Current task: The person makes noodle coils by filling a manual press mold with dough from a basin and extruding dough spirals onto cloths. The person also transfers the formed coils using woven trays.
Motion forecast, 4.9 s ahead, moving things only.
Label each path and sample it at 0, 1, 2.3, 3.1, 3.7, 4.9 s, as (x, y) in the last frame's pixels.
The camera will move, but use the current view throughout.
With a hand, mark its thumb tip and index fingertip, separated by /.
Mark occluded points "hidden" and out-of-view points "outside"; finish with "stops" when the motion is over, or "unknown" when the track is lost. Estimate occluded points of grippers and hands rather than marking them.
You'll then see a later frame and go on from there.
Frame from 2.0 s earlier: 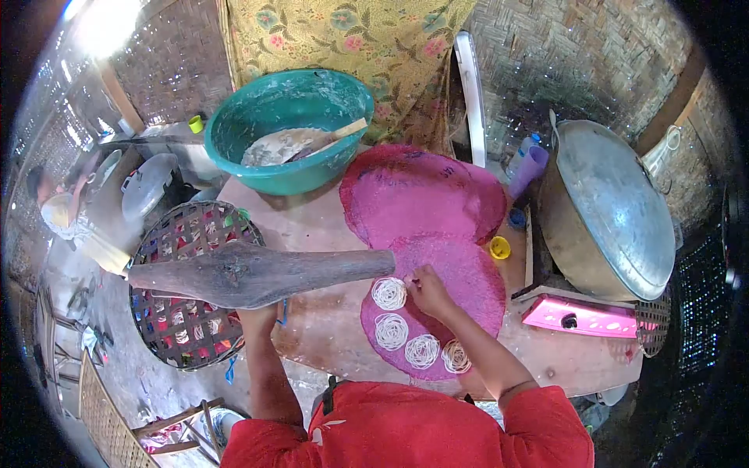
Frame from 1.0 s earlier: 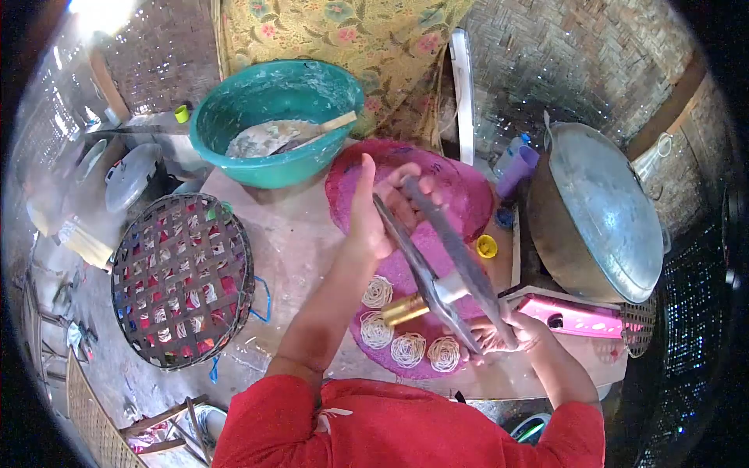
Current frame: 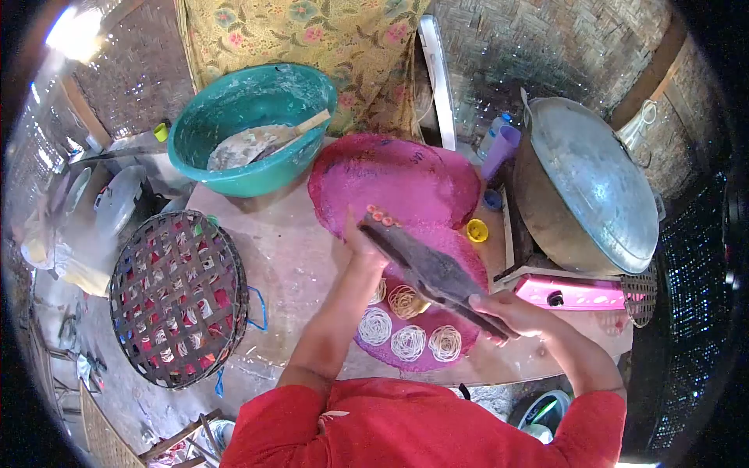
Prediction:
wooden press plunger with white piston: (438, 273) (435, 282) (473, 273) (477, 288) (472, 283) (351, 349)
wooden press mold with brass cylinder: (419, 290) hidden (460, 291) (465, 307) (460, 302) hidden
left hand: (345, 203)/(367, 209) (366, 216)/(368, 227) (401, 199)/(419, 215) (411, 215)/(422, 233) (402, 217)/(408, 233) (163, 246)/(213, 307)
right hand: (472, 298)/(480, 327) (472, 270)/(434, 293) (501, 295)/(506, 328) (504, 308)/(511, 336) (505, 279)/(474, 299) (468, 314)/(459, 308)

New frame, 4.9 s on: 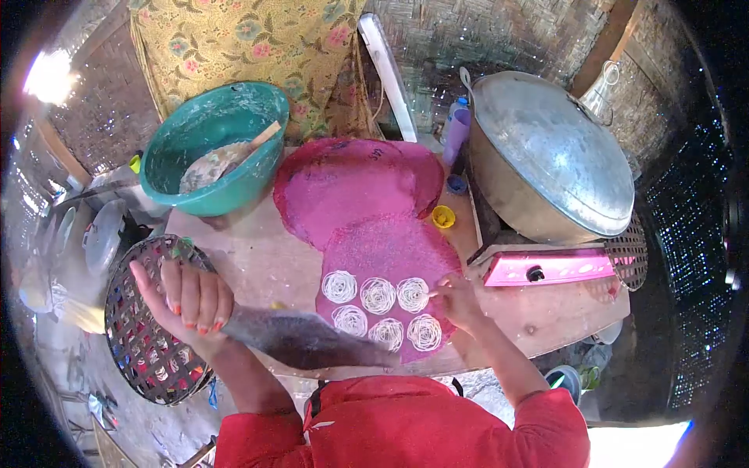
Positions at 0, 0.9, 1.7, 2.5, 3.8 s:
wooden press plunger with white piston: (298, 339) (292, 333) (177, 163) (141, 134) (137, 91)
wooden press mold with brass cylinder: hidden (291, 354) (143, 176) (100, 151) (150, 119)
wooden-handled spatula: (249, 147) (249, 147) hidden (233, 168) (222, 138)
left hand: (131, 260)/(172, 307) (318, 356)/(313, 331) (166, 206)/(166, 185) (115, 133)/(117, 129) (158, 99)/(149, 101)
right hand: (441, 300)/(430, 295) (348, 344)/(359, 335) (140, 70)/(135, 47) (225, 134)/(228, 137) (202, 134)/(217, 139)

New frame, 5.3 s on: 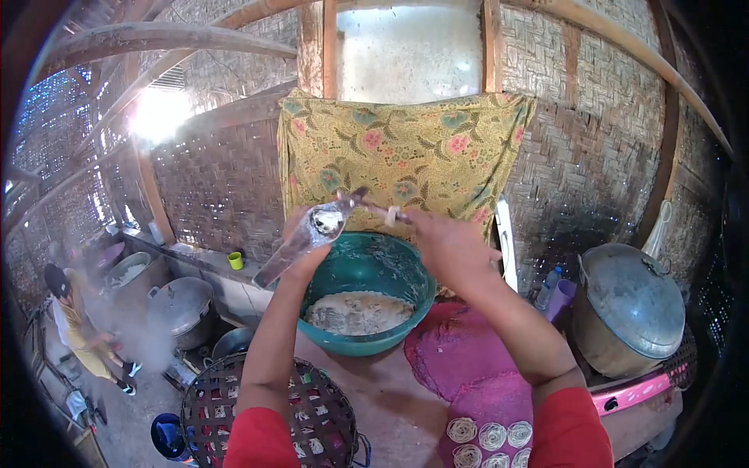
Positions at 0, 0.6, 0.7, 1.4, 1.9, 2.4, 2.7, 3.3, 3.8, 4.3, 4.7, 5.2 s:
wooden press plunger with white piston: hidden (284, 250) (309, 276) (575, 387) (588, 433) (656, 409) (613, 406) (586, 410) (593, 410) (582, 419) (581, 414) (580, 402)
wooden press mold with brass cylinder: (324, 222) (215, 194) (215, 191) (459, 400) (533, 452) (618, 447) (588, 419) (572, 422) (578, 423) (567, 429) (566, 428) (568, 418)
wooden-handled spatula: (380, 211) (387, 313) stops
left hand: (341, 224)/(332, 213) (246, 207)/(244, 197) (232, 214)/(233, 209) (475, 413)/(478, 393) outside/(547, 462) (652, 367)/(667, 331) (574, 342)/(591, 349) (538, 357)/(552, 363) (542, 355)/(556, 361) (539, 364)/(550, 371) (542, 366)/(546, 371) (530, 351)/(536, 358)
right hand: (416, 233)/(416, 232) (381, 294)/(381, 281) (375, 288)/(364, 284) (561, 410)/(576, 365) (577, 464)/(603, 408) (651, 449)/outside (626, 427)/(594, 444) (602, 426)/(590, 444) (606, 426)/(598, 442) (597, 434)/(586, 452) (584, 436)/(562, 442) (562, 441)/(551, 439)

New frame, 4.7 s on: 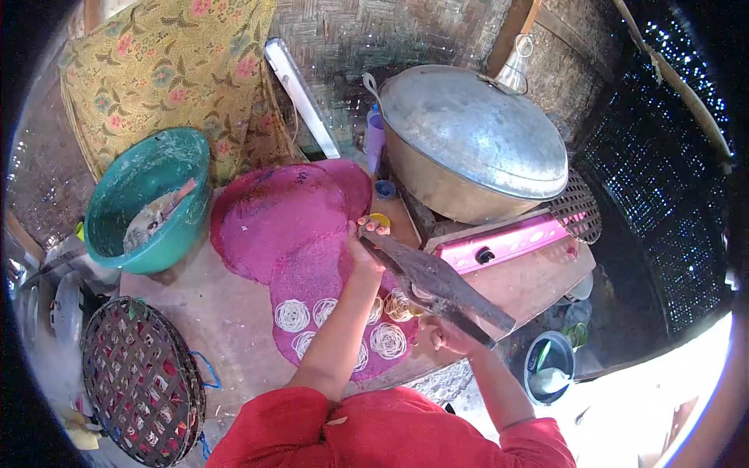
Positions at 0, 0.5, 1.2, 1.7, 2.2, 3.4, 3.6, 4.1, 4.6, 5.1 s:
wooden press plunger with white piston: (434, 276) (418, 262) (255, 313) (275, 316) (305, 241) (281, 238) (275, 246) (296, 243) (330, 244) (324, 238)
wooden press mold with brass cylinder: (419, 296) (408, 286) (249, 342) (265, 342) (295, 265) (278, 260) (270, 268) (289, 260) (324, 264) (318, 257)
left hand: (354, 218)/(359, 224) (317, 202)/(325, 210) (90, 326)/(127, 338) (112, 267)/(143, 276) (212, 193)/(229, 195) (197, 208)/(206, 212) (190, 212)/(200, 217) (214, 197)/(228, 206) (248, 207)/(260, 214) (242, 194)/(250, 205)
right hand: (449, 306)/(423, 313) (426, 311)/(412, 309) (420, 315)/(408, 305) (412, 297)/(402, 288) (343, 251)/(338, 281) (317, 244)/(344, 271) (310, 251)/(335, 280) (333, 256)/(342, 275) (360, 247)/(372, 280) (358, 244)/(371, 270)

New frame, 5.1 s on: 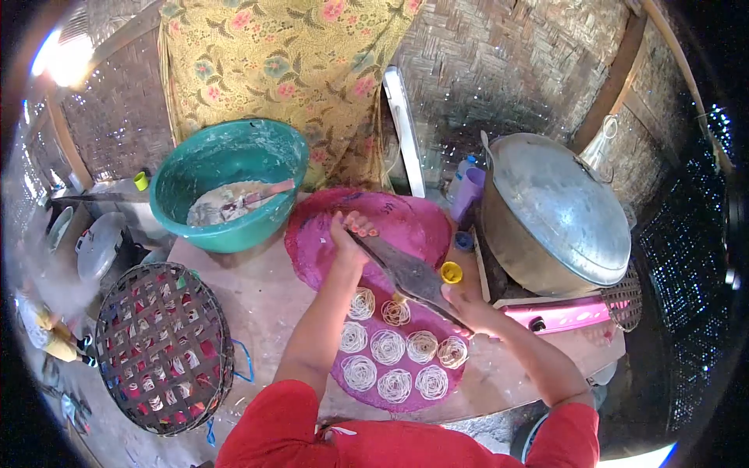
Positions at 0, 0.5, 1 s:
wooden press plunger with white piston: (413, 276) (410, 279) (418, 297)
left hand: (340, 211)/(347, 224) (341, 212)/(345, 227) (353, 233)/(359, 247)
right hand: (445, 291)/(446, 316) (441, 288)/(442, 310) (447, 310)/(451, 335)

